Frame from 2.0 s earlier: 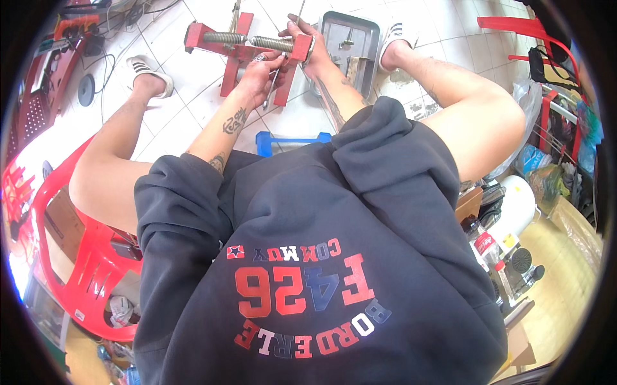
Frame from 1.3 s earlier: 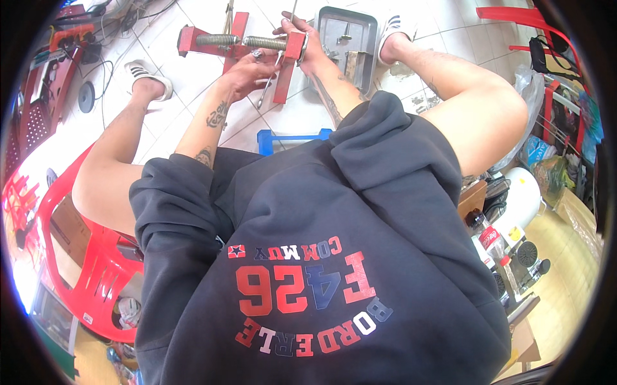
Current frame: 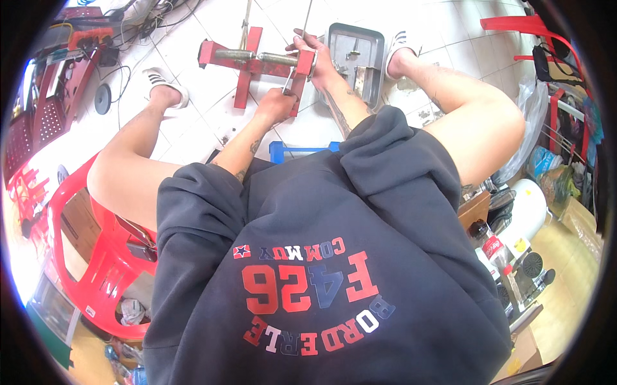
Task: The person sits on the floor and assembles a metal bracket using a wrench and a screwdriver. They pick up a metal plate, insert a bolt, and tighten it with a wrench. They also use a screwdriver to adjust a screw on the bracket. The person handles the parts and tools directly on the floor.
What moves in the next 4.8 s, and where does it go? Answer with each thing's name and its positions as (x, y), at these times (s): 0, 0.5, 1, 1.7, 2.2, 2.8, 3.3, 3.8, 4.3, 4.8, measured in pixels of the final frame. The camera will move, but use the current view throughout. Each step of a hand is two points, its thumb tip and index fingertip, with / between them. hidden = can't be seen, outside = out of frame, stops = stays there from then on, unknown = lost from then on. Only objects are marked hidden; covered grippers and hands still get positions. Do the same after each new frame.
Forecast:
red metal wheel truing stand: (262, 66) (262, 66) (265, 63) (229, 73) (211, 63) (209, 68) (206, 69) (209, 75) (208, 71) (205, 81)
silver combination wrench: (288, 85) (284, 86) hidden hidden (230, 116) (225, 106) (228, 107) (232, 106) (222, 112) (208, 119)
left hand: (294, 97)/(293, 103) (288, 88)/(281, 94) (294, 84)/(290, 82) (252, 88)/(252, 83) (232, 110)/(238, 108) (237, 96)/(233, 102) (236, 97)/(235, 102) (234, 101)/(234, 105) (232, 107)/(227, 111) (207, 114)/(211, 117)
right hand: (295, 38)/(293, 31) (293, 40)/(291, 33) (293, 42)/(290, 36) (270, 44)/(260, 58) (216, 33)/(209, 36) (216, 39)/(210, 41) (219, 41)/(212, 43) (223, 43)/(214, 47) (222, 47)/(215, 48) (222, 50)/(212, 56)

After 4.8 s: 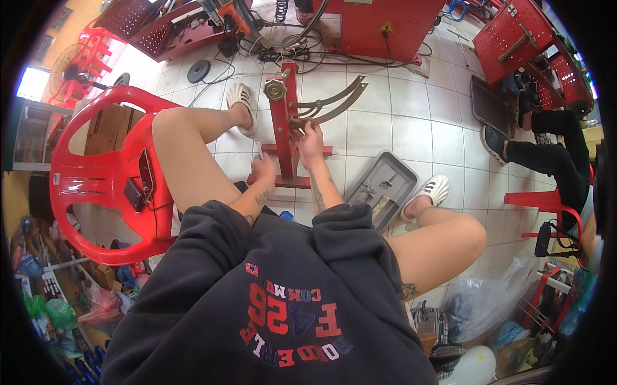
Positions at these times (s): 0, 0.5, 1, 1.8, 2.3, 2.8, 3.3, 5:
red metal wheel truing stand: (285, 130) (288, 142) (286, 145) (289, 146) (289, 166) (289, 168) (288, 162) (292, 121)
silver combination wrench: (261, 157) (291, 68) (306, 104) (300, 157) (303, 180) (303, 181) (304, 178) (303, 50)
left hand: (264, 153)/(264, 158) (284, 84)/(281, 88) (293, 112)/(293, 112) (289, 162)/(288, 163) (289, 184)/(290, 182) (289, 184)/(291, 177) (291, 182)/(292, 176) (302, 53)/(294, 54)
right hand: (309, 119)/(300, 118) (316, 127)/(304, 130) (322, 118)/(338, 105) (326, 182)/(330, 181) (326, 194)/(328, 196) (327, 193)/(331, 197) (324, 197)/(328, 196) (292, 205)/(302, 206)

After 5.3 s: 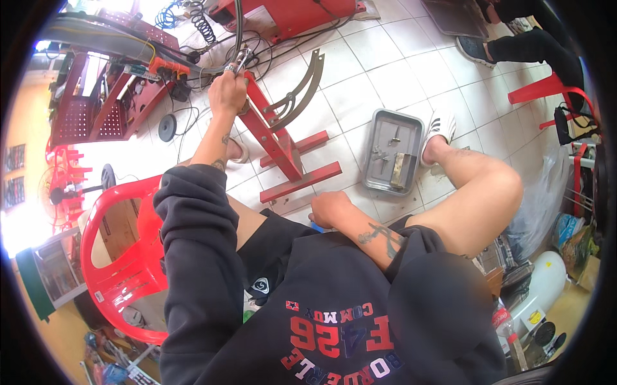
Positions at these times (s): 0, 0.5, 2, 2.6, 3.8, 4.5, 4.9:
red metal wheel truing stand: (270, 133) (270, 133) (270, 133) (270, 133) (270, 133) (279, 154) (273, 165)
silver combination wrench: (239, 62) (240, 72) (232, 76) (220, 67) (232, 88) (272, 127) (281, 131)
left hand: (241, 70)/(237, 77) (240, 76)/(238, 82) (237, 75)/(234, 80) (230, 70)/(229, 80) (237, 92)/(237, 102) (265, 134)/(263, 131) (272, 143)/(270, 141)
right hand: (318, 216)/(322, 213) (308, 220)/(317, 216) (328, 231)/(306, 212) (390, 201)/(396, 182) (344, 122)/(348, 99) (320, 105)/(327, 66) (333, 115)/(332, 71)

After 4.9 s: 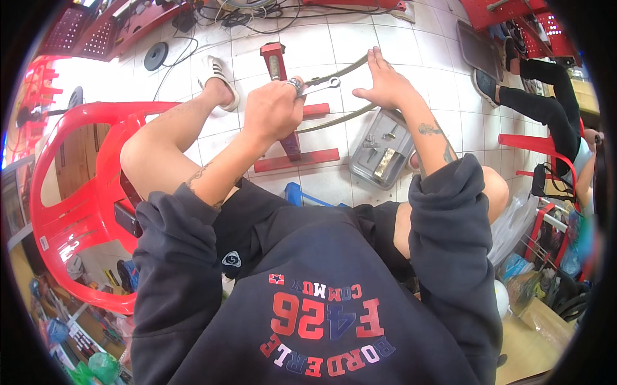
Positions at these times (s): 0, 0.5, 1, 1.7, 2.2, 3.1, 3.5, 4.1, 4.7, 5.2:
red metal wheel truing stand: (286, 120) (284, 133) (285, 148) (296, 132) (312, 131) (309, 130) (312, 131) (312, 136) (322, 137) (322, 137)
silver combination wrench: (313, 88) (323, 160) (288, 69) (260, 61) (243, 79) (260, 85) (267, 87) (261, 107) (275, 68) (306, 69)
left hand: (299, 96)/(296, 93) (307, 163)/(314, 157) (288, 87)/(287, 96) (257, 72)/(248, 85) (254, 85)/(263, 96) (269, 82)/(271, 108) (256, 86)/(268, 96) (258, 109)/(270, 111) (274, 71)/(283, 85) (305, 76)/(307, 77)
right hand: (359, 92)/(373, 51) (363, 121)/(383, 84) (385, 113)/(383, 127) (368, 89)/(368, 86) (365, 87)/(383, 79) (341, 136)/(359, 127) (343, 137)/(356, 122) (356, 141)/(374, 118) (426, 110)/(428, 117) (377, 163)/(386, 162)

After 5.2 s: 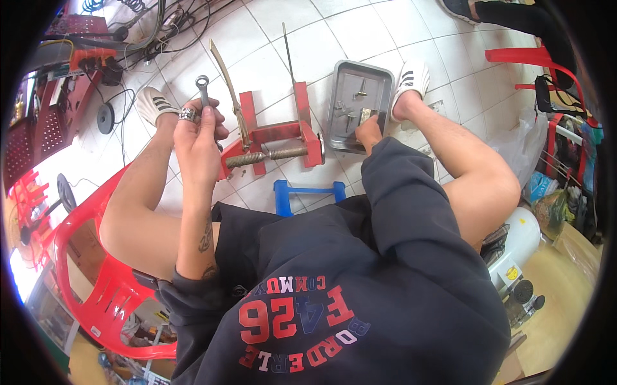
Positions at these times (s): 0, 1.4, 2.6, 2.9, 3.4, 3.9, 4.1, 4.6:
silver combination wrench: (205, 98) (230, 87) (221, 12) (147, 17) (158, 31) (197, 47) (213, 44) (233, 43)
brass-colored U-shaped metal bracket: (368, 119) (366, 119) (304, 15) (199, 27) (189, 59) (230, 80) (246, 68) (264, 77)
left hand: (206, 109)/(213, 104) (226, 98)/(232, 84) (285, 57)/(277, 28) (198, 26)/(207, 21) (181, 24)/(193, 40) (233, 7)/(256, 20) (226, 31)/(247, 38) (245, 37)/(266, 47)
right hand: (357, 126)/(368, 121) (361, 119)/(372, 120) (300, 69)/(289, 42) (370, 13)/outside (334, 62)/(341, 63) (370, 95)/(375, 94) (348, 121)/(352, 114) (338, 110)/(342, 103)

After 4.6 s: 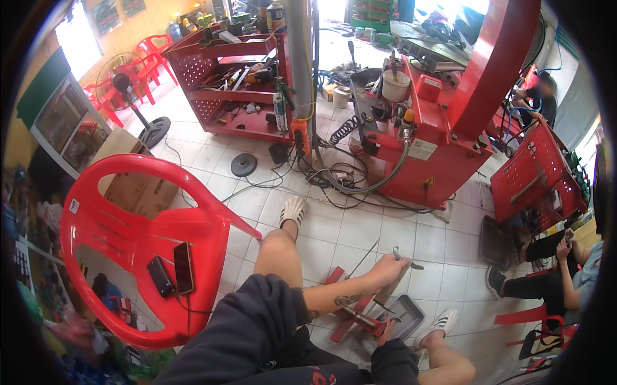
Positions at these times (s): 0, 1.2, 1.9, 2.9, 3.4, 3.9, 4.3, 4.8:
silver combination wrench: (396, 255) (392, 251) (392, 249) (392, 270) (398, 282) (395, 293) stops
brass-colored U-shaped metal bracket: (395, 282) (383, 276) (383, 276) (399, 279) (413, 284) (410, 295) stops
small steel bolt: hidden hidden hidden (406, 313) (445, 290) (416, 296) stops
left hand: (405, 259)/(404, 269) (399, 253)/(397, 262) (397, 251)/(396, 261) (405, 256)/(405, 260) (421, 269)/(417, 274) (417, 277)/(412, 282) stops
right hand: (378, 321)/(383, 319) (383, 332)/(385, 331) (383, 321)/(387, 317) (406, 311)/(406, 312) (448, 295)/(448, 286) (420, 300)/(420, 293) stops

